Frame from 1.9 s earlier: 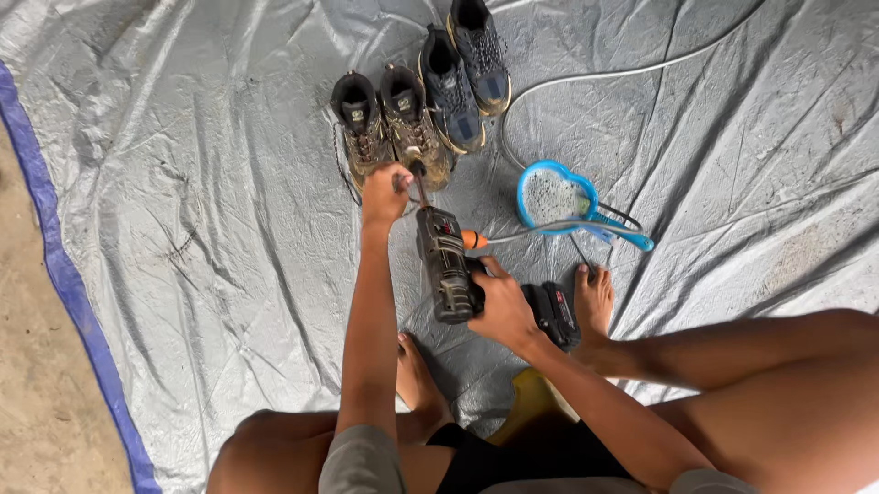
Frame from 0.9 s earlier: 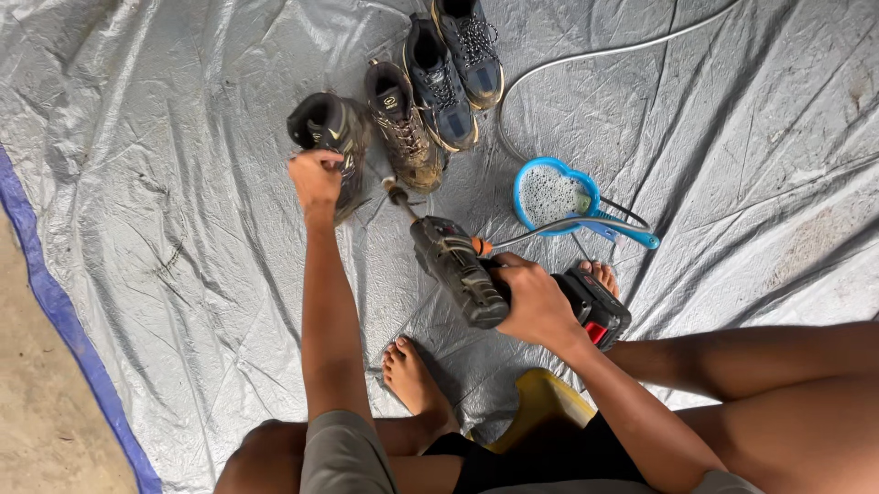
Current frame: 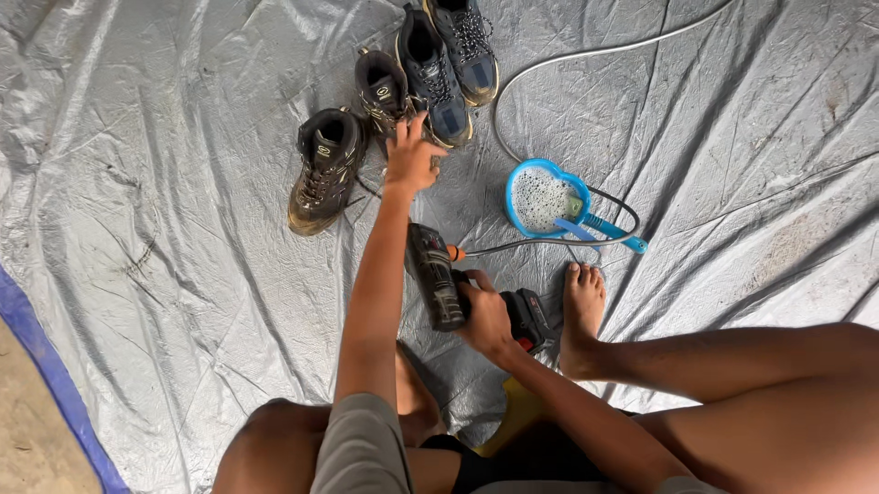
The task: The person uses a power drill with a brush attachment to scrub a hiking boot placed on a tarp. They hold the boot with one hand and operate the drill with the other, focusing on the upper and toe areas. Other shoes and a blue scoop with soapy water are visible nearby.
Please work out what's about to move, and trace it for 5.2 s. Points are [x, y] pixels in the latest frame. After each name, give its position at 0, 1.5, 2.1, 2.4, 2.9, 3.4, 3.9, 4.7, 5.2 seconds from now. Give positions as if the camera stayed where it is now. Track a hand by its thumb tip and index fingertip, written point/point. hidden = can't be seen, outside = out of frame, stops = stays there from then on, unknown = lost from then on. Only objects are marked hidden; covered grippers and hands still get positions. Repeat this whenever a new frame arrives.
black cordless pressure washer gun: [435, 276] [479, 225] [485, 228] [491, 233] [495, 236] [466, 256] [474, 287] [449, 318] [454, 305]
muddy brown hiking boot: [325, 170] [325, 170] [325, 170] [325, 170] [325, 170] [314, 186] [380, 171] [359, 149] [337, 140]
muddy brown hiking boot: [390, 106] [410, 107] stops
navy blue sneaker: [433, 78] [433, 78] [434, 100] [435, 84] [472, 110] [479, 120] stops
navy blue sneaker: [464, 43] [464, 43] [486, 58] [490, 47] [523, 78] [526, 92] stops
left hand: [436, 171]/[445, 156] [499, 131]/[481, 51] [489, 66]/[467, 44] [503, 61]/[462, 32] [528, 86]/[518, 70] [367, 170]/[335, 140] [380, 133]/[379, 127] [359, 142]/[361, 135] [346, 151]/[339, 106]
right hand: [451, 309]/[456, 298] [485, 253]/[488, 244] [490, 257]/[491, 261] [491, 263]/[493, 265] [495, 269]/[498, 265] [470, 287]/[476, 280] [481, 321]/[491, 318] [462, 343]/[469, 336] [466, 350]/[473, 331]

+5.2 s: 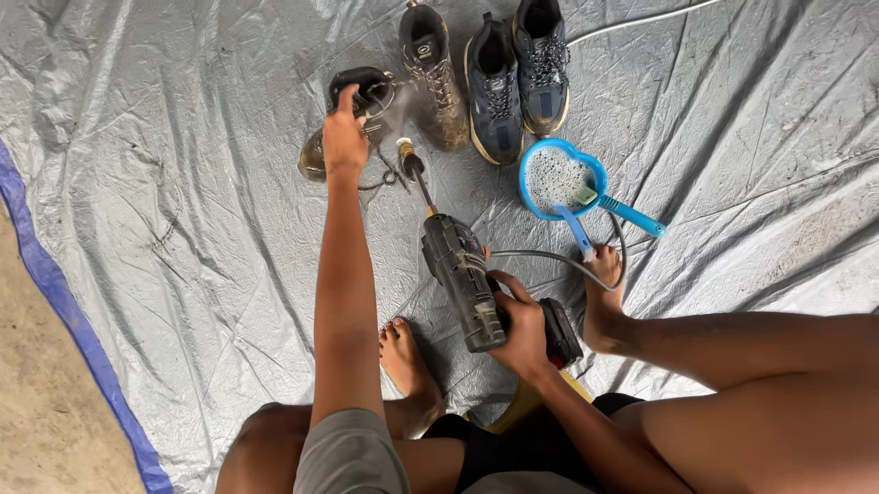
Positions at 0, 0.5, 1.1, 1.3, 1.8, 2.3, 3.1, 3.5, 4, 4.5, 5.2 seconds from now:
black cordless pressure washer gun: [463, 281] [445, 248] [450, 266] [454, 267] [445, 266] [456, 271] [443, 276] [440, 279] [465, 255] [479, 244] [447, 272]
muddy brown hiking boot: [350, 121] [353, 132] [351, 135] [348, 131] [354, 134] [360, 149] [356, 139] [356, 139] [356, 139] [351, 140] [386, 109]
left hand: [360, 131]/[353, 85] [364, 129]/[370, 119] [376, 138]/[371, 123] [368, 124]/[369, 116] [375, 133]/[378, 124] [370, 189]/[365, 140] [358, 225]/[349, 175] [392, 210]/[359, 171] [391, 199]/[358, 160] [381, 146]/[376, 118] [381, 140]/[384, 143]
right hand: [474, 325]/[482, 307] [460, 281]/[471, 270] [506, 288]/[488, 268] [506, 285]/[491, 269] [500, 279]/[487, 270] [501, 282]/[494, 272] [498, 298]/[485, 284] [492, 298]/[483, 287] [516, 284]/[506, 268] [535, 283]/[519, 257] [503, 284]/[487, 276]

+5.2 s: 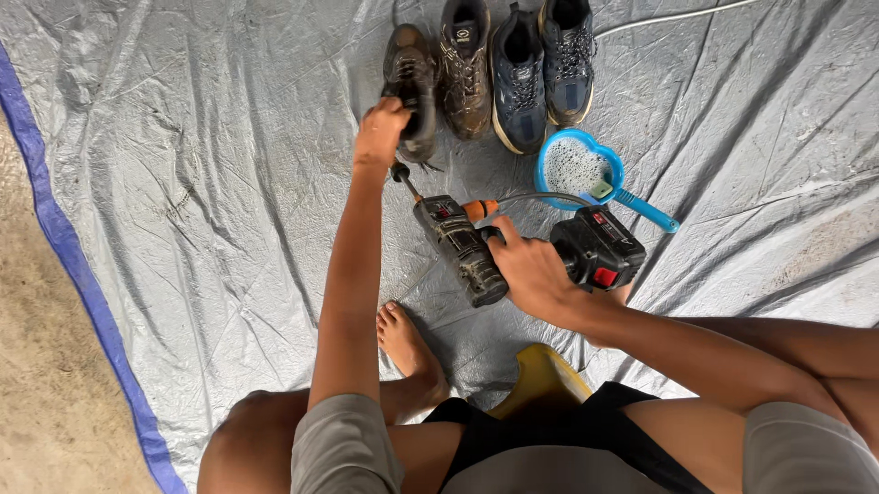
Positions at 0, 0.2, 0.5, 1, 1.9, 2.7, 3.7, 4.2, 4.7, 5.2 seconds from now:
black cordless pressure washer gun: [461, 248] [468, 249] [472, 248] [470, 256] [472, 242] [467, 247] [484, 212] [487, 206] [491, 218] [497, 209]
muddy brown hiking boot: [409, 89] [398, 89] [397, 88] [392, 90] [393, 93] [393, 91] [384, 93] [385, 96] [374, 112] [372, 109]
left hand: [402, 119]/[404, 122] [399, 157]/[383, 133] [385, 140]/[386, 122] [370, 140]/[378, 113] [376, 126]/[375, 109] [364, 118]/[365, 118] [366, 124]/[381, 96] [372, 127]/[380, 101] [342, 138]/[363, 112] [347, 133]/[361, 106]
right hand: [515, 264]/[501, 255] [518, 264]/[507, 255] [524, 267]/[513, 259] [516, 279]/[511, 269] [520, 262]/[515, 256] [498, 269]/[503, 257] [514, 238]/[521, 228] [519, 237]/[526, 222] [514, 247]/[526, 234] [518, 242]/[531, 226]

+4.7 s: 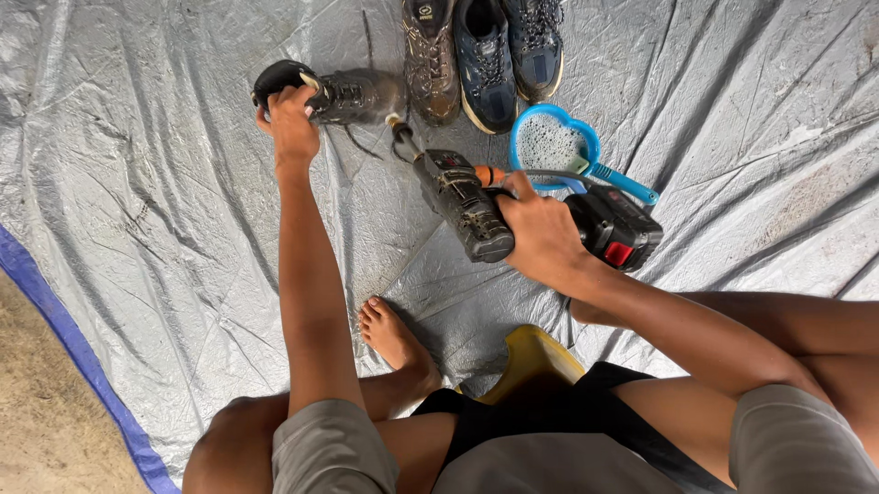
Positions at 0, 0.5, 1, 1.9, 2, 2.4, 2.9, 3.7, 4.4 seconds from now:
black cordless pressure washer gun: [464, 204] [469, 195] [464, 221] [465, 230] [462, 228] [461, 226] [463, 223] [468, 220] [466, 203]
muddy brown hiking boot: [334, 96] [331, 93] [321, 99] [341, 104] [342, 104] [368, 96] [371, 93] [367, 87] [357, 86]
left hand: [301, 128]/[321, 98] [307, 122]/[318, 91] [289, 114]/[299, 87] [384, 144]/[328, 101] [393, 149]/[329, 95] [389, 164]/[352, 94] [381, 171]/[339, 124] [359, 160]/[329, 120] [355, 156]/[332, 97]
right hand: [491, 233]/[502, 219] [494, 228]/[506, 210] [497, 248]/[501, 234] [491, 256]/[500, 243] [494, 251]/[500, 241] [504, 248]/[504, 244] [500, 248]/[505, 240] [514, 246]/[511, 237] [494, 233]/[508, 225]

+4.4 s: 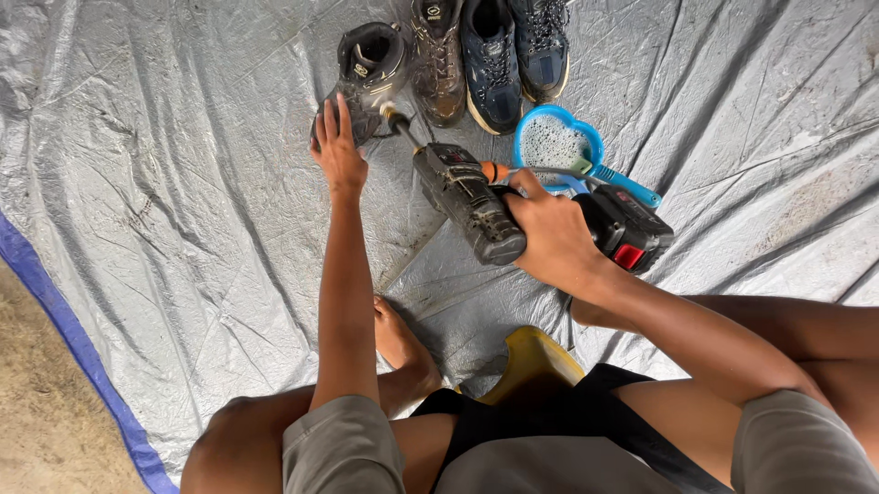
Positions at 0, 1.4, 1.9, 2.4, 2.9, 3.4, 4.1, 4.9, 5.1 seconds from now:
black cordless pressure washer gun: [470, 202] [467, 190] [472, 203] [468, 214] [466, 227] [472, 211] [466, 203] [472, 194] [474, 191]
muddy brown hiking boot: [363, 85] [361, 89] [364, 105] [340, 89] [351, 98] [350, 94] [351, 115] stops
left hand: [360, 155]/[338, 96] [366, 103]/[374, 82] [365, 122]/[364, 109] [358, 123]/[366, 116] [393, 135]/[385, 131] [383, 115]/[371, 106] [364, 146]/[355, 134] [359, 145]/[353, 136] [351, 142]/[353, 134]
right hand: [497, 231]/[511, 224] [494, 222]/[502, 203] [503, 235]/[513, 220] [523, 254]/[514, 228] [526, 248]/[505, 228] [534, 230]/[510, 211] [524, 211]/[500, 198] [512, 205]/[507, 195] [513, 203]/[509, 192]

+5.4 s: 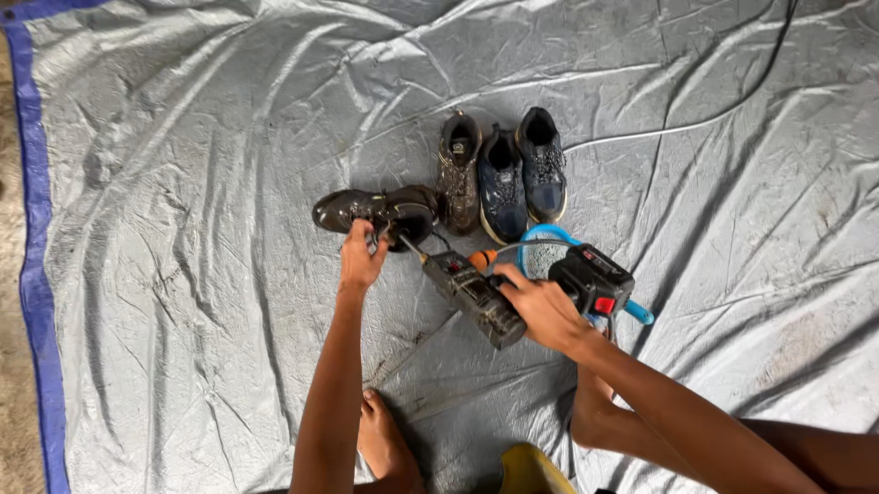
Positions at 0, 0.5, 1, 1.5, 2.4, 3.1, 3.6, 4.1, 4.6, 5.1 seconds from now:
black cordless pressure washer gun: [474, 298] [484, 303] [493, 303] [501, 299] [490, 303] [491, 286] [488, 290] [488, 296] [505, 295] [509, 288]
right hand: [513, 310]/[504, 296] [530, 314]/[517, 299] [531, 312]/[522, 302] [533, 307]/[523, 294] [513, 312]/[509, 297] [514, 305]/[527, 301] [509, 312]/[516, 304] [509, 318]/[519, 304] [525, 312]/[526, 297] [528, 316]/[546, 299]

